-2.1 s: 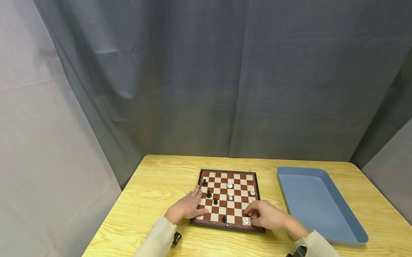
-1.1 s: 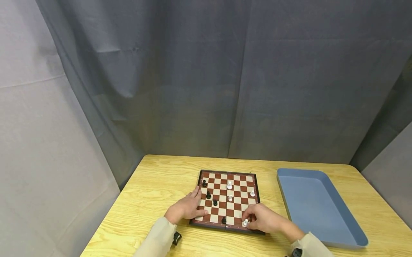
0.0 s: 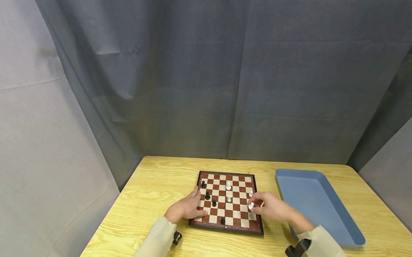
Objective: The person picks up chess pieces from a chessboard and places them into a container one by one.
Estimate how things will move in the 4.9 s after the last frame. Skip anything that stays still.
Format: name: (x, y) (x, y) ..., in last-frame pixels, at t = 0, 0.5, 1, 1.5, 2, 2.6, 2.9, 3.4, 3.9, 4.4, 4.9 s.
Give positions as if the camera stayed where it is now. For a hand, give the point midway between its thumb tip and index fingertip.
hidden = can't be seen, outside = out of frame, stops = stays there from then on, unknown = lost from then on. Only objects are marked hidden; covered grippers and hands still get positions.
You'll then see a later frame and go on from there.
white chess pawn: (251, 206) (259, 195) (266, 189) (276, 184) (283, 180) (287, 181) (290, 183) (290, 186) stops
right hand: (254, 205) (261, 195) (268, 190) (278, 185) (284, 181) (289, 182) (292, 184) (294, 187) (294, 185) (289, 182) (272, 181)

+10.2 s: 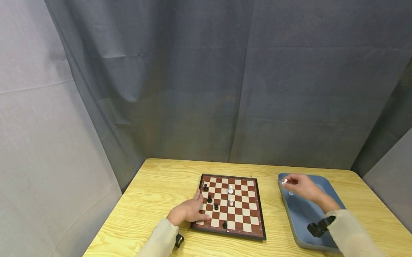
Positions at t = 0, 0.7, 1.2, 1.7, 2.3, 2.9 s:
white chess pawn: (285, 181) (298, 188) (299, 194) (295, 197) (286, 198) hidden
right hand: (285, 182) (298, 190) (300, 196) (298, 196) (290, 190) (268, 190)

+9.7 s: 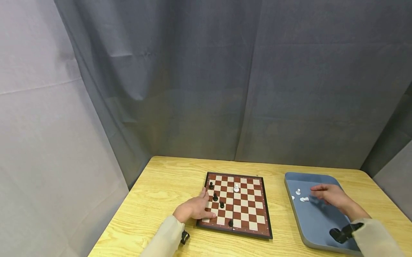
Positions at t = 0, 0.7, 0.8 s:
right hand: (314, 189) (288, 181) (281, 180)

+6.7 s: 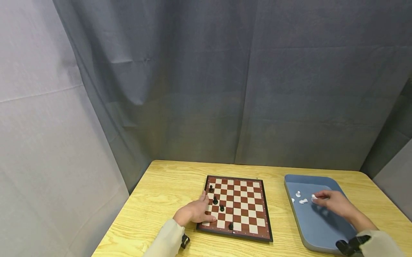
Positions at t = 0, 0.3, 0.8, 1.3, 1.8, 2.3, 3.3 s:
tall white chess piece: (314, 198) (306, 203) stops
right hand: (315, 196) (314, 194) (291, 191) (267, 200) (249, 213) (238, 220) (234, 224)

